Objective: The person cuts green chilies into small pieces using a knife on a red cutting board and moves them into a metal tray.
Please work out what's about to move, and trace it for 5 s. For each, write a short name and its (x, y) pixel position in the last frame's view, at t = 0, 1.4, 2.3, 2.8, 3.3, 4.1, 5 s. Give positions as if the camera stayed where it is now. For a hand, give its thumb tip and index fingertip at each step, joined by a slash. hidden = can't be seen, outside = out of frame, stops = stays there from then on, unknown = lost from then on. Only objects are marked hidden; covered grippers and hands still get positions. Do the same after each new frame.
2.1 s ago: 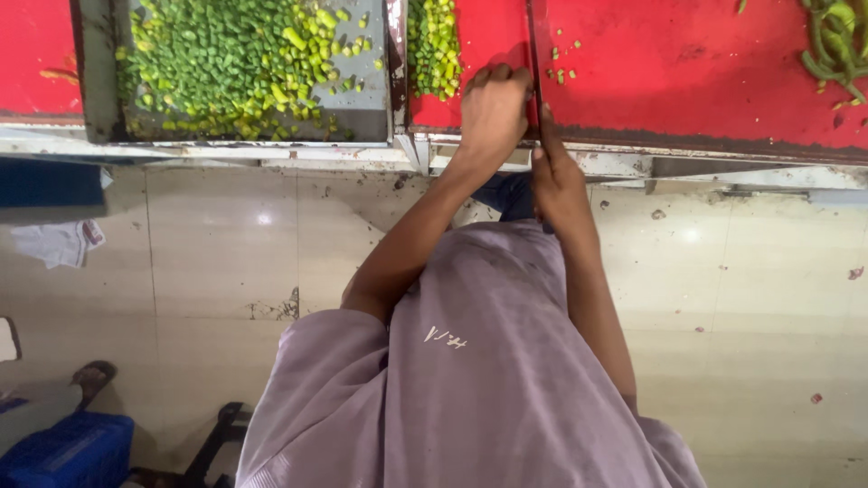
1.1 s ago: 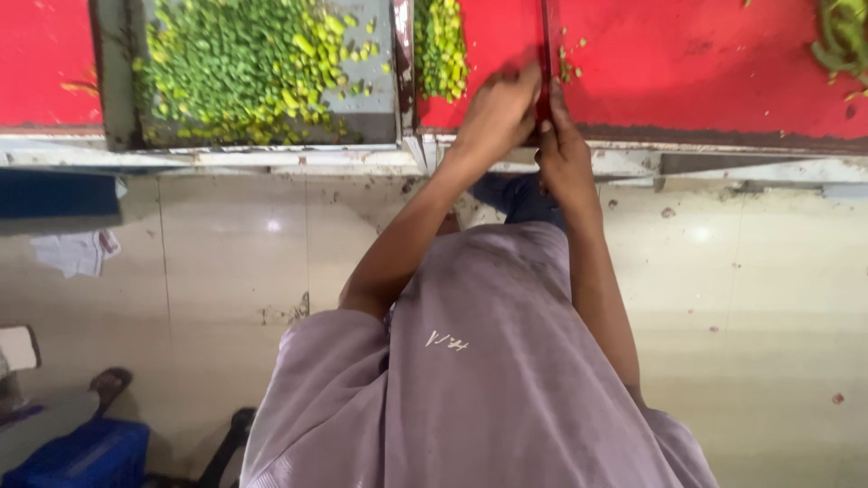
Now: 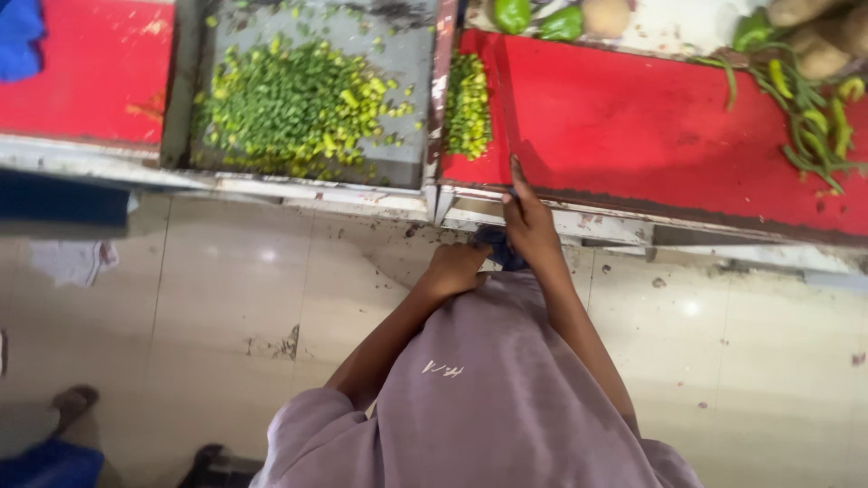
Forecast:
long knife with dark handle: (510, 136) (599, 163) (572, 165) (561, 157) (554, 157) (550, 144) (554, 153)
small green chili: hidden (562, 148) (560, 145) (556, 154) (551, 152) (544, 148) (548, 134)
left hand: (486, 278)/(490, 254) (563, 150)/(560, 144) (560, 148)/(561, 144) (547, 158)/(551, 149) (539, 155)/(541, 150) (537, 149)/(536, 147) (536, 147)/(538, 143)
right hand: (509, 199)/(520, 158) (586, 228)/(608, 195) (556, 236)/(579, 187) (549, 231)/(563, 185) (549, 214)/(565, 168) (549, 221)/(563, 169) (551, 235)/(563, 185)

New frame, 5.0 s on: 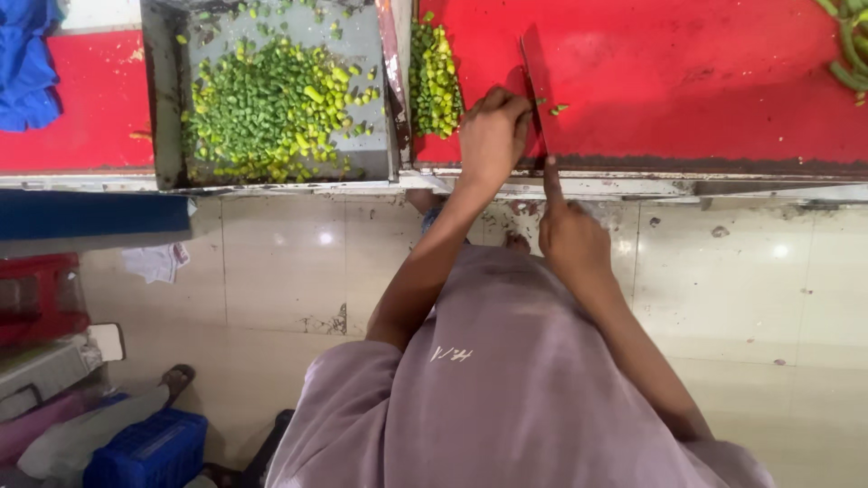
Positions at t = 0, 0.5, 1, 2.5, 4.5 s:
long knife with dark handle: (541, 122) (537, 114) (537, 142) (525, 159) (789, 316)
left hand: (520, 119)/(523, 114) (519, 119)/(521, 114) (515, 120)/(518, 115) (503, 123)/(498, 112) outside
right hand: (548, 212)/(554, 157) (541, 202)/(552, 145) (553, 225)/(549, 167) (541, 239)/(542, 182) (744, 352)/(800, 325)

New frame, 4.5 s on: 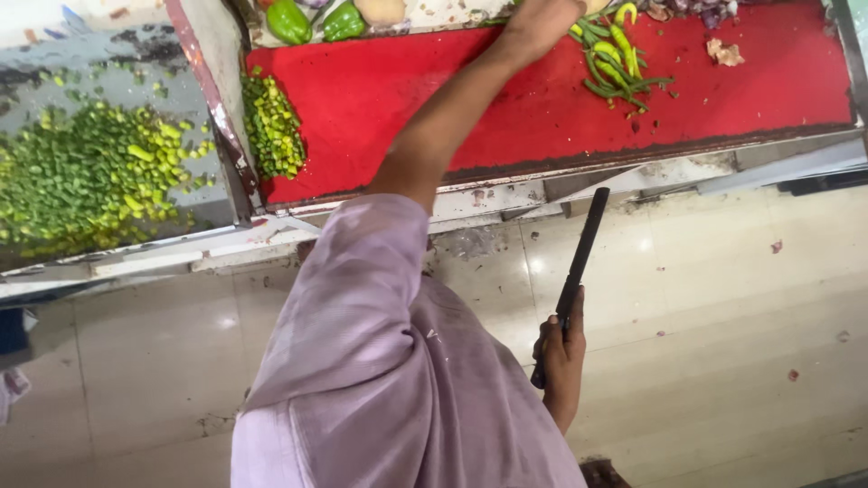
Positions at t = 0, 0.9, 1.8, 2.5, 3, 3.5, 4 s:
long knife with dark handle: (571, 285) (351, 173) (361, 177) (348, 152) (347, 147) (336, 151) (340, 152)
left hand: (573, 16)/(574, 6) (340, 160)/(341, 146) (331, 158)/(337, 147) (331, 151)/(331, 145) (330, 153)/(332, 146) stops
right hand: (550, 321)/(580, 289) (372, 228)/(366, 182) (383, 228)/(374, 181) (371, 190)/(351, 142) (370, 188)/(352, 140) (364, 198)/(345, 145) (362, 196)/(345, 146)

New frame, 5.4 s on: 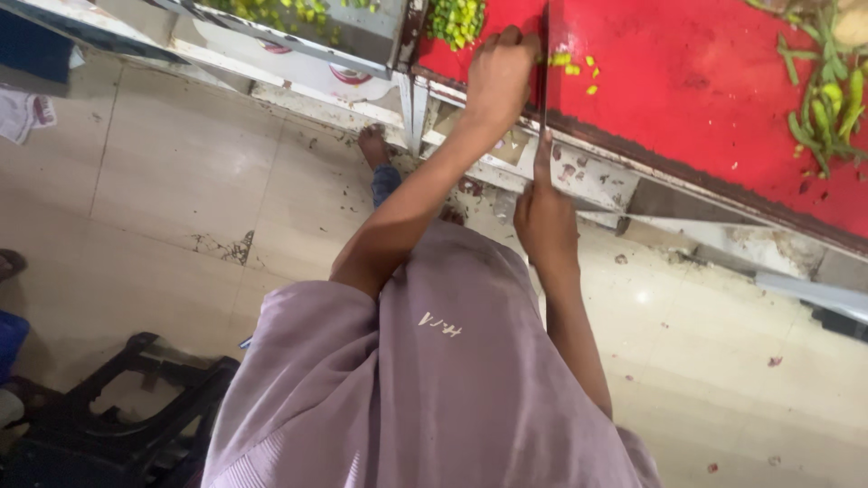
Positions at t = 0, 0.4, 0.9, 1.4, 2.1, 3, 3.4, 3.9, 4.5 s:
long knife with dark handle: (545, 108) (546, 77) (546, 77) (574, 117) (564, 82) (622, 200) (644, 326) (692, 284) (595, 164)
dark green chili: hidden hidden hidden hidden hidden hidden hidden (633, 70) (581, 100)
left hand: (512, 71)/(530, 52) (526, 61)/(525, 50) (526, 89)/(521, 86) (457, 205)/(434, 204) (464, 100)/(456, 97) (638, 99)/(621, 96) (823, 101)/(833, 83) (609, 69)/(607, 61) (581, 104)/(582, 97)
right hand: (529, 188)/(554, 130) (538, 149)/(560, 80) (542, 152)/(560, 92) (544, 195)/(578, 136) (524, 159)/(557, 110) (574, 253)/(614, 221) (594, 340)/(632, 331) (629, 306)/(669, 292) (563, 234)/(596, 185)

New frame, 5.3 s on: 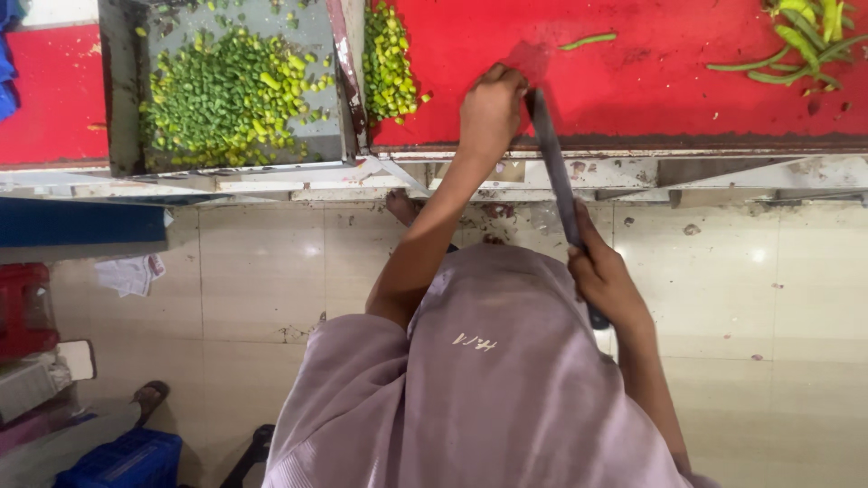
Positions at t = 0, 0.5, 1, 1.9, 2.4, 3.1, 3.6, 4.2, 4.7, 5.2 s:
long knife with dark handle: (562, 197) (595, 161) (666, 234) (537, 136) (528, 135) (519, 99) (536, 112) (530, 94) (524, 113) (520, 96)
dark green chili: hidden hidden hidden hidden hidden (498, 61) (512, 81) (514, 70) stops
left hand: (518, 87)/(520, 87) (505, 93)/(509, 87) (492, 68)/(497, 63) (505, 81)/(504, 62) (500, 82)/(497, 66) (496, 95)/(495, 71) (507, 87)/(505, 78) (510, 89)/(511, 79) (505, 86)/(507, 77) (499, 88)/(504, 79)
right hand: (572, 249)/(577, 197) (594, 236)/(608, 183) (657, 256)/(651, 216) (546, 204)/(552, 150) (540, 205)/(541, 149) (536, 157)/(536, 98) (552, 174)/(551, 120) (546, 162)/(552, 102) (539, 184)/(542, 125) (537, 171)/(539, 111)

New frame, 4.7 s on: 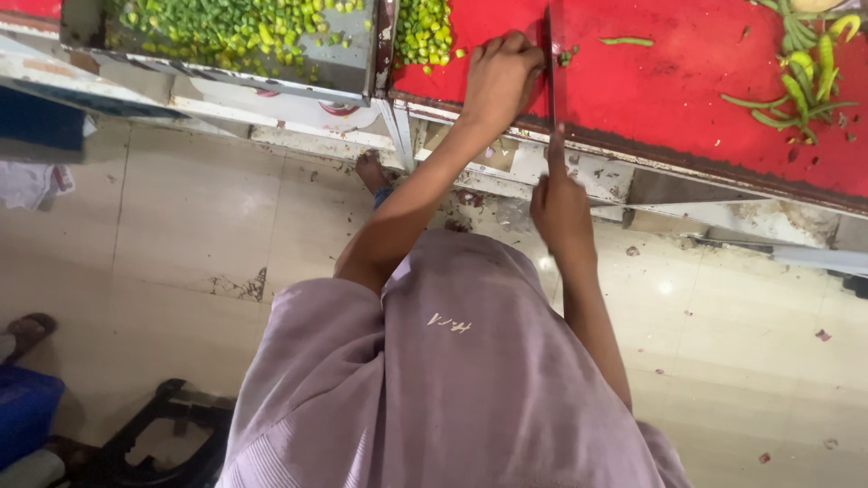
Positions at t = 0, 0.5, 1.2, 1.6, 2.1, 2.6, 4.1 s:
long knife with dark handle: (552, 103) (552, 85) (545, 75) (553, 58) (547, 65) (536, 67) (534, 83)
left hand: (537, 70)/(542, 62) (531, 70)/(538, 63) (528, 63)/(536, 56) (529, 67)/(534, 61) (524, 70)/(528, 62) (519, 71)/(524, 63) (521, 84)/(517, 72)
right hand: (546, 180)/(567, 121) (546, 166)/(567, 106) (540, 147)/(558, 87) (550, 126)/(567, 64) (549, 133)/(562, 74) (538, 132)/(552, 73) (533, 152)/(548, 93)

